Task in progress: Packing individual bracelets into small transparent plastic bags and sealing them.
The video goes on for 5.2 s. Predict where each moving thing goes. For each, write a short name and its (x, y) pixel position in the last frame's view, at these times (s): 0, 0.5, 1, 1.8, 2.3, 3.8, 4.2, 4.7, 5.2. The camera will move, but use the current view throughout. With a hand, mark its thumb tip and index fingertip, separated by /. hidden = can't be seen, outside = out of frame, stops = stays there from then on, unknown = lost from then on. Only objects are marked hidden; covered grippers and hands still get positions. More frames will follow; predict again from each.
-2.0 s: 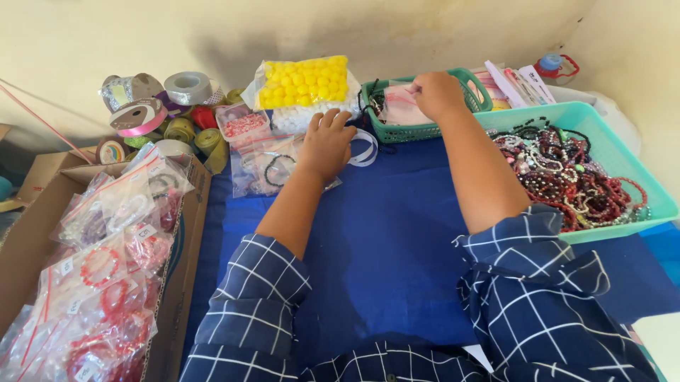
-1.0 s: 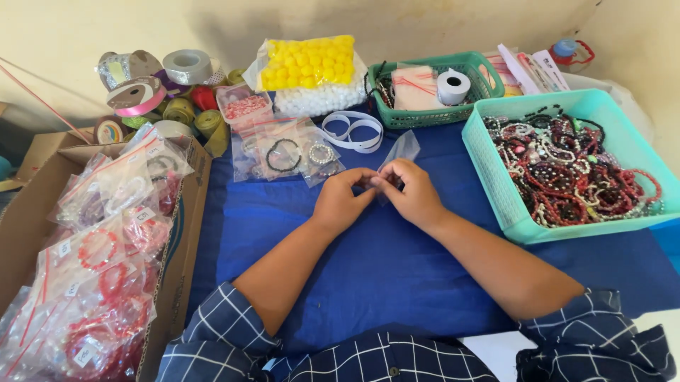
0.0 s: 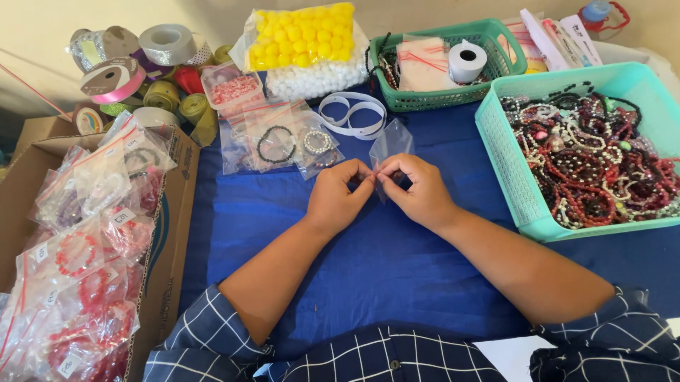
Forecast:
small clear zip bag: (390, 149) (384, 152) (375, 155) (372, 162) (366, 157) (370, 174) (373, 171) (378, 170) (381, 170)
left hand: (372, 179)/(371, 180) (370, 174)/(364, 179) (373, 174)/(371, 173) (353, 157)/(347, 141) (339, 150)/(317, 125) (382, 191)/(375, 151) stops
right hand: (382, 177)/(384, 174) (388, 170)/(395, 168) (394, 169)/(381, 166) (406, 153)/(398, 152) (394, 169)/(392, 140) (386, 176)/(385, 173) (387, 177)/(387, 172) (401, 178)/(402, 159) (557, 143)/(553, 138)

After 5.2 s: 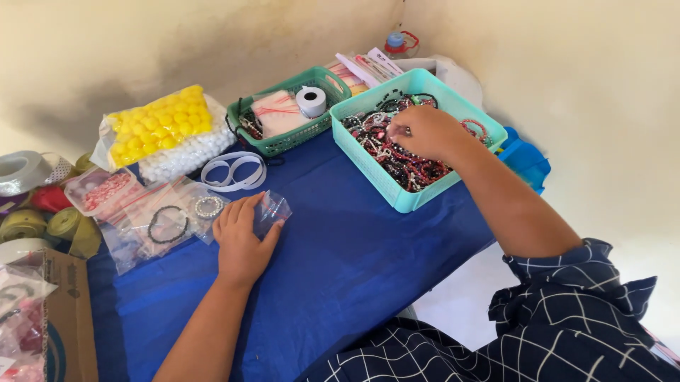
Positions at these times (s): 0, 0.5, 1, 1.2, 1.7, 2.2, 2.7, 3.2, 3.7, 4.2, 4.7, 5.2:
red beaded bracelet: hidden hidden hidden (415, 134) (423, 119) (414, 122) (420, 112) (363, 138) (296, 194) (292, 200) (283, 207) (283, 202)
left hand: (279, 224)/(260, 193) (280, 225)/(261, 194) (281, 225)/(263, 194) (280, 225)/(262, 195) (278, 225)/(261, 195) (279, 225)/(261, 195) (279, 225)/(261, 194) (279, 227)/(259, 196) (269, 222)/(246, 195) (271, 226)/(251, 197) (275, 229)/(257, 196) (276, 231)/(259, 197)
right hand: (392, 142)/(389, 139) (402, 161)/(406, 156) (403, 140)/(406, 144) (411, 121)/(408, 132) (432, 93)/(424, 102) (425, 97)/(418, 103) (439, 76)/(426, 91) (374, 112)/(347, 118) (291, 197)/(286, 187) (293, 196)/(287, 184) (287, 200)/(280, 195) (295, 193)/(291, 185)

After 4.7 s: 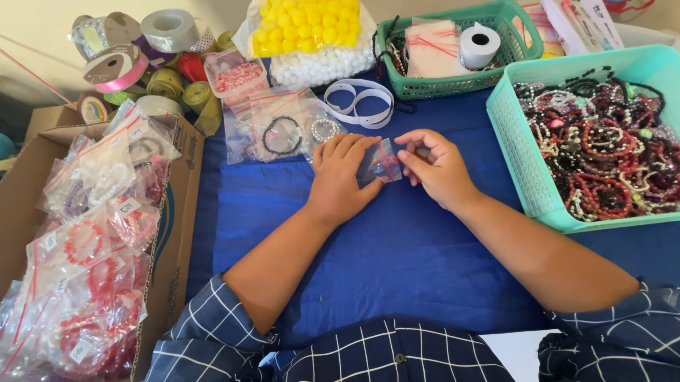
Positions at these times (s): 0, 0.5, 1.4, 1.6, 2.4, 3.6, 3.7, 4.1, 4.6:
small clear zip bag: (378, 162) (379, 165) (378, 165) (377, 165) (376, 163) (401, 186) (399, 186) (398, 190) (400, 200)
red beaded bracelet: (394, 159) (396, 154) (386, 159) (388, 161) (379, 165) (402, 191) (399, 190) (399, 196) (399, 204)
left hand: (380, 182)/(376, 140) (380, 184)/(377, 142) (381, 185)/(376, 142) (379, 183)/(375, 142) (379, 182)/(374, 140) (374, 163)/(377, 164) (371, 161)/(375, 162) (373, 165)/(376, 163) (378, 170)/(380, 169)
right hand: (401, 153)/(396, 145) (413, 148)/(412, 138) (406, 153)/(408, 138) (397, 161)/(399, 141) (403, 156)/(402, 154) (409, 148)/(405, 141) (408, 149)/(405, 141) (402, 157)/(406, 137) (392, 169)/(399, 136)

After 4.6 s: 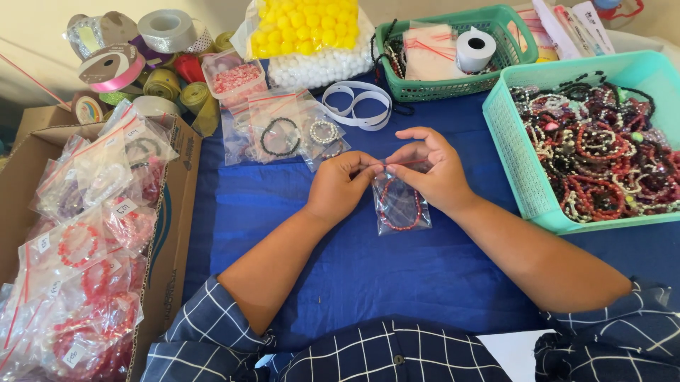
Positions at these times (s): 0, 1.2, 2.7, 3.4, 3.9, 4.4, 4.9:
small clear zip bag: (401, 198) (381, 183) (283, 115) (279, 127) stops
red beaded bracelet: (399, 203) (380, 187) (290, 118) (283, 128) stops
left hand: (379, 169)/(381, 168) (364, 153)/(364, 155) (271, 125)/(261, 86) (340, 156)/(353, 141) (334, 157)/(343, 142) stops
right hand: (393, 169)/(400, 136) (405, 152)/(427, 123) (418, 140)/(432, 129) (412, 138)/(425, 124) (427, 73)/(426, 60) (435, 64)/(441, 47) (424, 69)/(434, 49)

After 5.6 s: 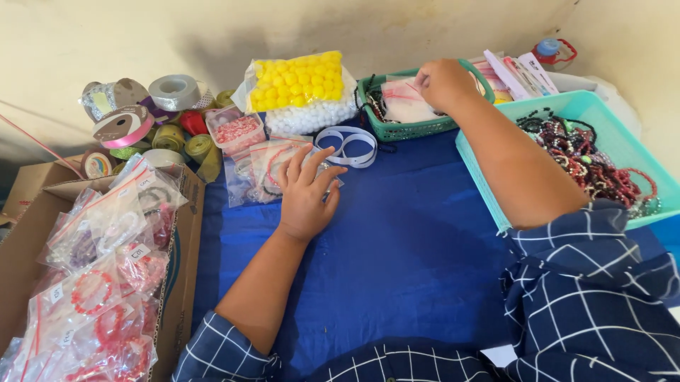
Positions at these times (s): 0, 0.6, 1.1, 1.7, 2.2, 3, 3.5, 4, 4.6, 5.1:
small clear zip bag: (404, 93) (372, 163) (383, 168) (381, 175) (384, 177) (373, 185) (371, 185) (362, 183) stops
left hand: (333, 185)/(342, 172) (373, 201)/(370, 188) (369, 199)/(367, 197) (368, 200)/(366, 198) (367, 205)/(362, 203) (369, 201)/(363, 196) (362, 192)/(350, 186) (343, 178)/(331, 157) (337, 175)/(329, 165) (338, 175)/(330, 171)
right hand: (425, 84)/(420, 83) (391, 177)/(386, 168) (372, 206)/(372, 195) (375, 203)/(369, 191) (377, 197)/(370, 191) (387, 196)/(376, 196) (392, 181)/(395, 190) (386, 185)/(382, 167) (389, 184)/(385, 178) (391, 180)/(386, 177)

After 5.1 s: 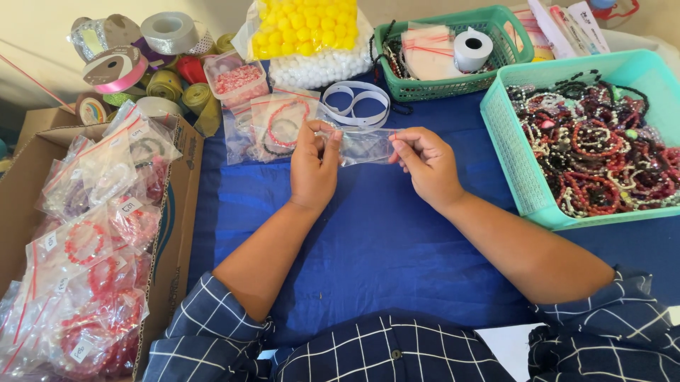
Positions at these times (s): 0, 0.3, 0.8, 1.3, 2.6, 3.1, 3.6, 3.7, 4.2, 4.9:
white and silver beaded bracelet: hidden hidden hidden hidden (536, 100) (554, 88) (572, 77) (576, 71) (467, 121) (380, 154)
left hand: (340, 135)/(332, 130) (361, 147)/(329, 112) (375, 170)/(365, 124) (374, 174)/(369, 127) stops
right hand: (399, 145)/(394, 141) (395, 144)/(391, 139) (379, 164)/(363, 142) (388, 162)/(383, 148) (554, 107)/(554, 97) (569, 87)/(572, 86) (603, 54)/(584, 57) (604, 49)/(578, 54) (483, 88)/(475, 93) (386, 153)/(378, 139)

